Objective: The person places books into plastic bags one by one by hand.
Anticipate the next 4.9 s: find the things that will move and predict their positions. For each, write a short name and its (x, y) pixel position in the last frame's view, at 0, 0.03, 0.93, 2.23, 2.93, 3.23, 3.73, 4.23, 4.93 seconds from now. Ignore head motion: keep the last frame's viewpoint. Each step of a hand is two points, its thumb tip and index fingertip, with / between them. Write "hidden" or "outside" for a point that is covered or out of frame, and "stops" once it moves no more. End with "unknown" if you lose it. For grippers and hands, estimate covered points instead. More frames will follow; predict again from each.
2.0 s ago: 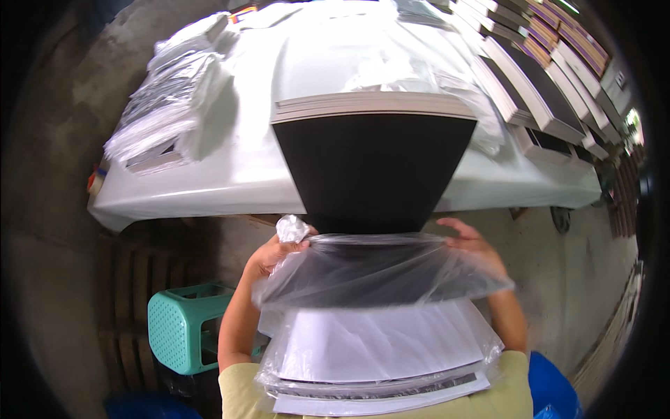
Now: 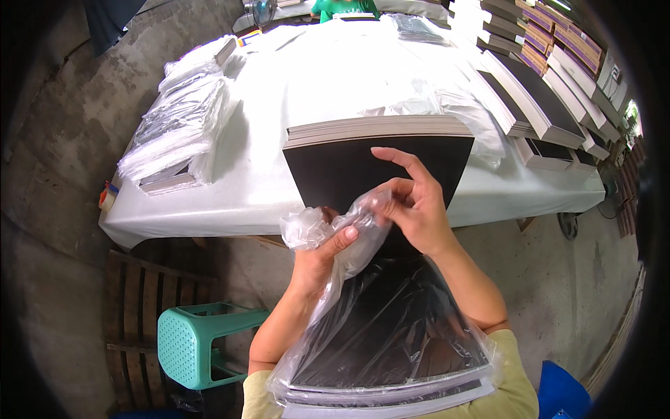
bunch of clear plastic bags: (305, 229) (302, 230) (341, 231) (301, 251) (272, 204) (287, 221) (294, 227) (302, 260) (299, 233)
thin black and white book: (372, 183) (372, 183) (372, 183) (372, 183) (372, 183) (382, 203) (390, 256) (377, 320) (390, 326)
clear plastic bag: (361, 225) (364, 226) (405, 249) (425, 236) (392, 192) (385, 190) (393, 249) (377, 325) (392, 331)
left hand: (347, 224)/(336, 221) (345, 224)/(335, 222) (381, 238)/(381, 234) (331, 263)/(340, 233) (284, 203)/(270, 178) (282, 197)/(275, 178) (308, 246)/(313, 231) (314, 260)/(314, 260) (316, 222)/(336, 232)
right hand: (373, 200)/(376, 156) (375, 199)/(375, 158) (433, 197)/(424, 215) (518, 192)/(492, 165) (470, 177)/(482, 149) (478, 176)/(478, 150) (497, 235)/(484, 200) (425, 255)/(428, 252) (370, 200)/(376, 205)

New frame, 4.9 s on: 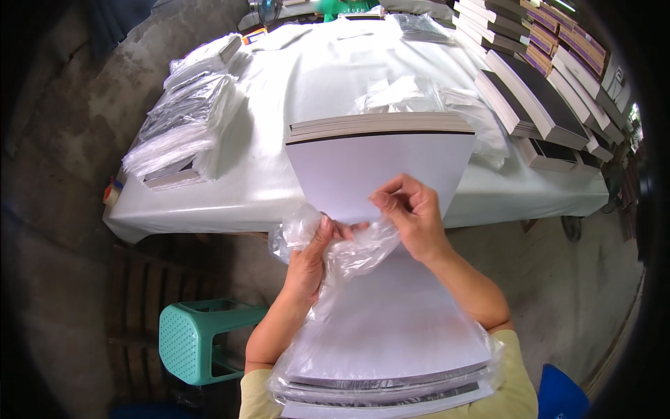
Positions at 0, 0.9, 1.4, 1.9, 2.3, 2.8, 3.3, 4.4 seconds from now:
bunch of clear plastic bags: (301, 228) (323, 228) (233, 234) (384, 221) (353, 226) (245, 212) (318, 287) (253, 203)
thin black and white book: (377, 183) (377, 183) (377, 183) (377, 183) (377, 183) (377, 183) (377, 183) (379, 220)
clear plastic bag: (361, 249) (360, 247) (364, 244) (305, 250) (409, 239) (358, 238) (442, 267) (379, 213)
left hand: (318, 217)/(339, 228) (372, 235)/(355, 233) (226, 220)/(216, 223) (401, 229)/(400, 207) (383, 236)/(396, 221) (242, 227)/(276, 211) (331, 305)/(347, 286) (275, 212)/(282, 196)
right hand: (373, 196)/(379, 202) (375, 225)/(383, 216) (443, 185)/(448, 172) (409, 200)/(412, 206) (442, 187)/(434, 210) (469, 274)/(455, 269) (526, 207)/(501, 185) (496, 190)/(500, 186)

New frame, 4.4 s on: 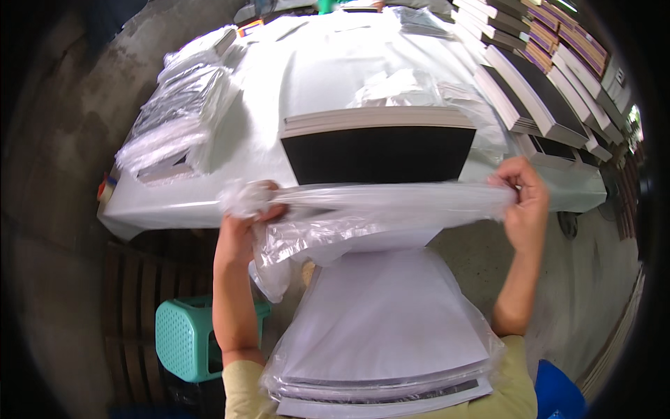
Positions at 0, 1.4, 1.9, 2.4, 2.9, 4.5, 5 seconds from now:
bunch of clear plastic bags: (245, 200) (286, 213) (332, 216) (357, 218) (325, 210) (227, 220) (266, 223)
thin black and white book: (377, 218) (390, 318) stops
thin black and white book: (379, 159) (379, 159) (379, 159) (379, 159) (379, 159) (379, 159) (393, 189)
clear plastic bag: (377, 212) (390, 323) stops
clear plastic bag: hidden (344, 250) (370, 239) (377, 255) (379, 244) (384, 201) (416, 201)
left hand: (269, 209)/(275, 193) (302, 191)/(339, 174) (362, 222)/(360, 213) (396, 227)/(380, 187) (356, 207)/(370, 206) (249, 211)/(238, 177) (260, 201)/(250, 173)
right hand: (496, 187)/(500, 183) (358, 203)/(366, 196) (390, 206)/(411, 193) (390, 199)/(388, 195) (408, 182)/(407, 208) (454, 210)/(452, 159) (465, 185)/(472, 158)

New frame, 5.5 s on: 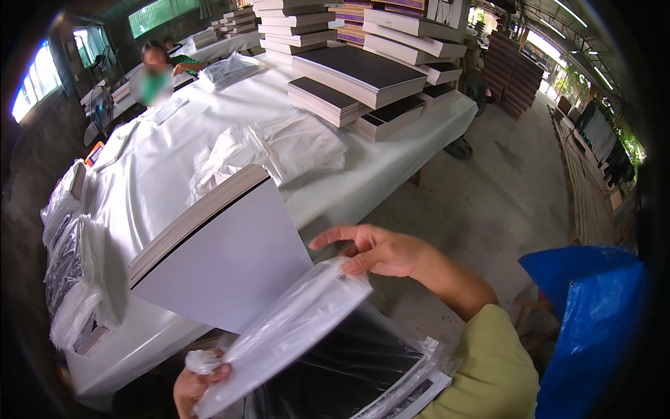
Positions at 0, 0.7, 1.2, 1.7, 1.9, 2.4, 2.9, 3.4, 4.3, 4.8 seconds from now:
bunch of clear plastic bags: (203, 362) (186, 368) (194, 325) (202, 320) (197, 329) (199, 337) (202, 329) (202, 343) (148, 370) (135, 379)
thin black and white book: (288, 340) (288, 388) stops
clear plastic bag: (288, 335) (287, 395) stops
clear plastic bag: hidden hidden (229, 329) (234, 319) (230, 318) (237, 324) (232, 340) (258, 314) (213, 327) (233, 363)
left hand: (219, 364)/(222, 356) (184, 358)/(187, 335) (211, 328)/(200, 299) (220, 314)/(217, 298) (208, 313)/(210, 306) (209, 318)/(215, 319) (222, 320)/(179, 295) (231, 355)/(240, 318) (137, 376)/(140, 339) (208, 385)/(205, 358)
right hand: (342, 274)/(317, 255) (328, 257)/(325, 249) (219, 298)/(225, 292) (226, 293)/(206, 287) (220, 280)/(201, 266) (215, 292)/(201, 269) (223, 295)/(227, 292) (252, 237)/(270, 268) (294, 218)/(294, 244) (362, 340)/(306, 341)

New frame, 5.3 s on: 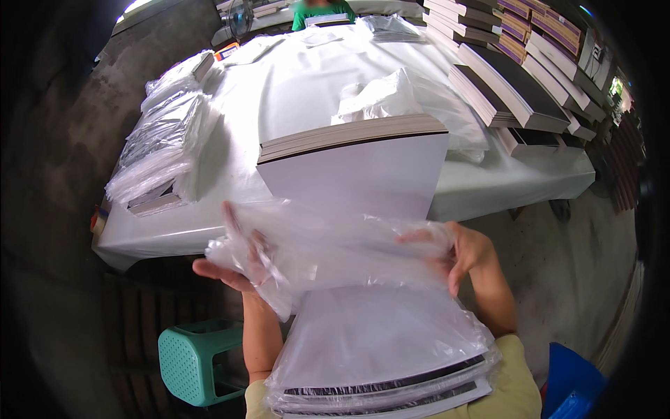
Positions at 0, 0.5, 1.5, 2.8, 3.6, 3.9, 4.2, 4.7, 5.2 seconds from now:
bunch of clear plastic bags: (220, 252) (262, 207) (290, 270) (287, 237) (333, 224) (320, 225) (260, 295) (235, 252) (225, 257)
thin black and white book: (356, 191) (353, 203) (374, 320) (385, 327) stops
clear plastic bag: (335, 249) (353, 175) (374, 325) (380, 326) stops
clear plastic bag: hidden hidden hidden (349, 241) (355, 241) (360, 251) (390, 236) (331, 280) (324, 263)
left hand: (212, 268)/(244, 212) (257, 196)/(248, 172) (298, 265)/(298, 267) (327, 228)/(316, 230) (362, 227)/(359, 210) (341, 229)/(353, 223) (264, 325)/(282, 307) (288, 307)/(324, 263) (258, 303)/(272, 266)
right hand: (460, 280)/(411, 227) (448, 162)/(444, 131) (416, 252)/(418, 250) (352, 206)/(347, 170) (368, 206)/(372, 213) (393, 189)/(388, 213) (468, 136)/(456, 151) (511, 249)/(481, 196) (443, 270)/(388, 237)

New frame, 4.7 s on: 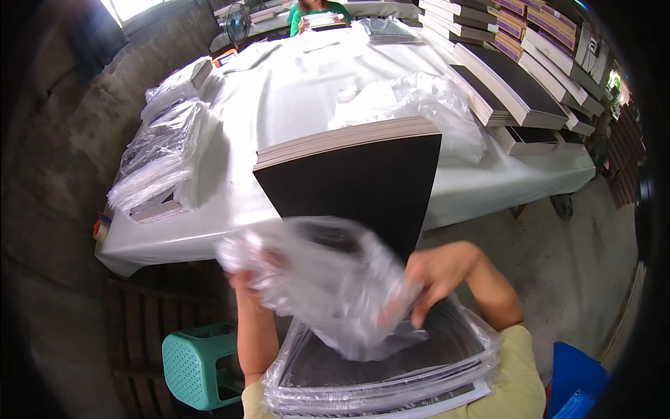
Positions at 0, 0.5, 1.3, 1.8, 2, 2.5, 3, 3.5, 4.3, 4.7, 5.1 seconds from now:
bunch of clear plastic bags: (236, 253) (225, 259) (240, 251) (270, 244) (292, 264) (254, 255) (314, 215) (275, 235) (341, 242) (279, 321) (275, 263)
thin black and white book: (351, 192) (351, 192) (373, 204) (372, 249) (365, 267) (390, 324) stops
clear plastic bag: (330, 283) (323, 264) (381, 193) (375, 245) (365, 268) (389, 329) stops
clear plastic bag: hidden hidden hidden hidden hidden hidden (349, 218) (346, 213) (377, 249) (411, 259) (405, 248)
left hand: (288, 309)/(324, 266) (258, 305)/(272, 268) (246, 219)/(243, 209) (283, 253)/(287, 248) (307, 269)/(306, 264) (260, 254)/(272, 236) (338, 223)/(336, 211) (249, 215)/(258, 215) (367, 253)/(360, 235) (298, 355)/(314, 331) (282, 320)/(288, 290)
right hand: (513, 252)/(481, 198) (443, 273)/(388, 239) (435, 166)/(443, 151) (453, 234)/(441, 219) (427, 252)/(423, 246) (435, 250)/(435, 243) (356, 195)/(357, 193) (391, 177)/(390, 174) (384, 218)/(386, 224) (463, 158)/(451, 171) (450, 305)/(405, 288)

